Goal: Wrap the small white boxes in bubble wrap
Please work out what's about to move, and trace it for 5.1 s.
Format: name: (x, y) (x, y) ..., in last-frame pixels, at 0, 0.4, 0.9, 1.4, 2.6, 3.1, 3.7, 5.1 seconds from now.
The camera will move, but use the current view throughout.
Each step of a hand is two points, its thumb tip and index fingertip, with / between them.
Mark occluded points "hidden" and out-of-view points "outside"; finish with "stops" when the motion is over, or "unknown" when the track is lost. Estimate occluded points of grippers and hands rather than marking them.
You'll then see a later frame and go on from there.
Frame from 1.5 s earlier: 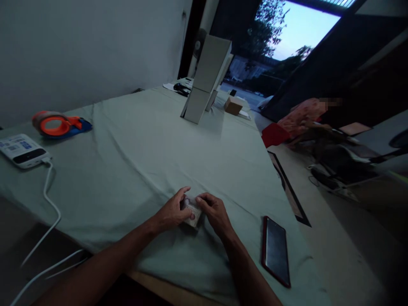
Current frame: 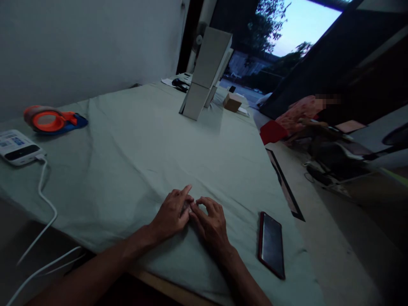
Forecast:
smartphone in red case: (272, 244) (272, 244) (272, 244) (272, 244) (271, 239) (272, 241) (270, 239) (262, 237)
left hand: (187, 208)/(194, 185) (185, 212)/(193, 191) (184, 213)/(193, 192) (181, 212)/(189, 196) (184, 224)/(197, 213) stops
right hand: (194, 211)/(191, 204) (194, 211)/(191, 205) (194, 213)/(195, 201) (192, 212)/(191, 203) (269, 244)/(279, 248) (266, 242)/(284, 245) (273, 238)/(284, 236) (283, 245)/(274, 238)

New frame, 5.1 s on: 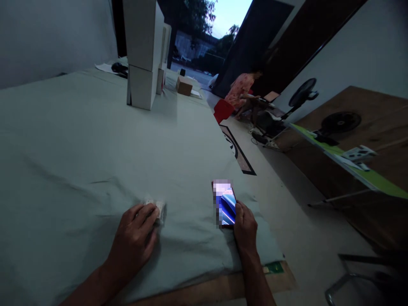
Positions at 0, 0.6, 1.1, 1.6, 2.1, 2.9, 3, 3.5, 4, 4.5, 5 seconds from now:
bubble wrap sheet: (156, 211) (158, 210) (158, 210) (159, 210) (159, 211) (161, 214) (161, 214) (160, 214) (156, 211) (155, 206) (150, 203)
left hand: (152, 225)/(162, 211) (152, 225)/(162, 211) (152, 225)/(163, 211) (152, 225)/(163, 211) (152, 225)/(162, 211) (153, 227)/(163, 212) (153, 226)/(163, 212) (152, 226)/(162, 212) (150, 226)/(161, 210) (149, 227)/(156, 204) (145, 224)/(156, 210)
right hand: (239, 205)/(234, 200) (238, 206)/(234, 202) (240, 206)/(236, 204) (241, 208)/(239, 206) (240, 208)/(242, 206) (223, 210)/(240, 198) (225, 212)/(239, 198) (225, 212)/(238, 198) (211, 208)/(214, 197) (163, 210)/(156, 195) (156, 203)/(153, 197)

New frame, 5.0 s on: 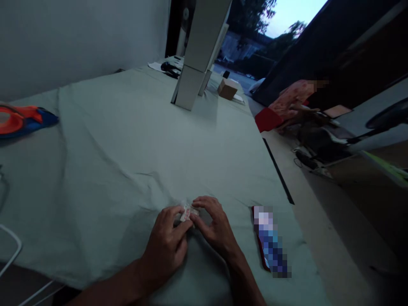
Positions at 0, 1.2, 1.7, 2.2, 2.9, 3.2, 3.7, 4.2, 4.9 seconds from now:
small white box with red logo: (187, 216) (191, 219) (189, 225) (187, 235) (185, 231) (181, 233) (184, 232) (184, 230) (185, 226)
bubble wrap sheet: (187, 212) (191, 214) (187, 220) (188, 216) (187, 214) (183, 210) (186, 221) (193, 214) (197, 213)
left hand: (180, 233)/(194, 223) (182, 233)/(196, 227) (182, 225)/(181, 202) (181, 227)/(172, 193) (181, 220)/(183, 197) (177, 208)/(183, 196) (175, 205)/(185, 196) (178, 207)/(183, 196) (186, 202)/(186, 186)
right hand: (193, 213)/(191, 207) (202, 203)/(201, 193) (199, 202)/(195, 206) (203, 185)/(201, 191) (193, 205)/(193, 199) (181, 209)/(189, 194) (197, 198)/(192, 204) (211, 200)/(207, 207) (210, 205)/(207, 208)

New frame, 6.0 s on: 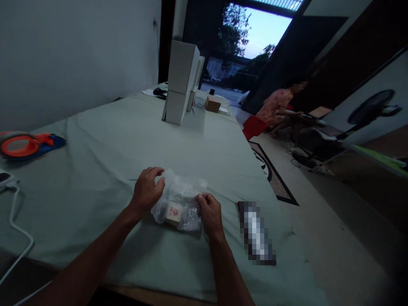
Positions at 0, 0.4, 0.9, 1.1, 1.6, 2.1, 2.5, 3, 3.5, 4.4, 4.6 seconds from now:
small white box with red logo: (174, 213) (174, 213) (174, 213) (174, 213) (174, 213) (173, 215) (190, 203) (216, 202) stops
bubble wrap sheet: (179, 201) (182, 200) (183, 204) (178, 213) (171, 210) (169, 216) (168, 220) (169, 217) (169, 217) (172, 209) (173, 211)
left hand: (163, 179)/(166, 173) (171, 209)/(180, 189) (160, 230)/(169, 222) (157, 262)/(162, 259) (163, 237)/(164, 247) (167, 257)/(173, 248) (170, 260)/(173, 249) (176, 266)/(176, 247) (176, 269)/(183, 240) (160, 229)/(171, 232) (165, 225)/(173, 225)
right hand: (199, 194)/(199, 201) (199, 194)/(199, 201) (200, 194)/(199, 200) (199, 194)/(199, 195) (186, 208)/(181, 204) (179, 228)/(176, 204) (192, 212)/(194, 196) (216, 206)/(223, 196) (199, 209)/(198, 203) (193, 214)/(192, 209) (192, 218)/(193, 208)

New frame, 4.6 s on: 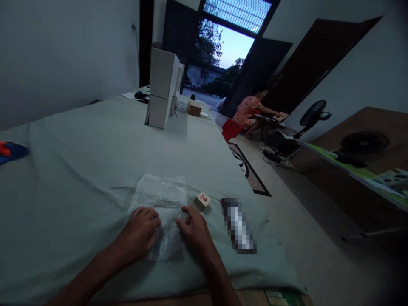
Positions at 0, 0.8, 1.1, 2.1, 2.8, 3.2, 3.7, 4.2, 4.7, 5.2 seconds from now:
small white box with red logo: (201, 201) (201, 201) (202, 200) (163, 213) (160, 213) (160, 214) (160, 214) (159, 214) (161, 213) (163, 214)
bubble wrap sheet: (160, 214) (156, 215) (156, 215) (156, 215) (156, 215) (156, 215) (157, 214) (158, 213) (161, 202) (163, 199)
left hand: (153, 230)/(161, 229) (165, 265)/(176, 226) (167, 266)/(177, 229) (147, 244)/(155, 210) (146, 245)/(154, 208) (131, 258)/(146, 227) (132, 242)/(140, 243) (139, 238)/(147, 236) (152, 214)/(152, 216) (161, 210)/(156, 214)
right hand: (179, 219)/(180, 209) (199, 216)/(199, 204) (204, 205)/(206, 194) (167, 222)/(164, 204) (165, 223)/(165, 202) (166, 223)/(165, 204) (165, 223)/(165, 205) (164, 224)/(164, 206) (170, 227)/(171, 205) (170, 213)/(173, 216)

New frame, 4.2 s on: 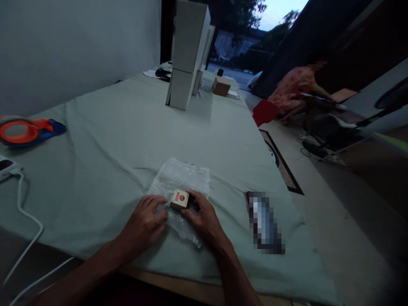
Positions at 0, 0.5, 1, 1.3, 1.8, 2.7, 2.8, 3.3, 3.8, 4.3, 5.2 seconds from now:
small white box with red logo: (180, 201) (181, 200) (184, 201) (186, 204) (184, 206) (176, 204) (175, 204) (173, 204) (174, 204) (178, 206) (184, 210)
bubble wrap sheet: (179, 201) (183, 189) (185, 187) (186, 188) (186, 194) (182, 191) (180, 192) (179, 191) (185, 188) (190, 190) (194, 198)
left hand: (160, 219)/(167, 219) (172, 199)/(173, 201) (182, 196)/(176, 200) (183, 198)/(178, 203) (181, 199)/(181, 201) (169, 194)/(169, 186) (164, 194)/(162, 184) (162, 195)/(156, 187) (165, 194)/(157, 196) (177, 195)/(178, 193) (182, 210)/(190, 208)
right hand: (184, 210)/(185, 192) (191, 216)/(192, 193) (191, 201)/(194, 204) (192, 201)/(196, 206) (201, 198)/(200, 197) (181, 215)/(178, 204) (181, 216)/(177, 204) (182, 210)/(177, 205) (184, 208)/(180, 209) (187, 218)/(181, 211) (200, 206)/(209, 191)

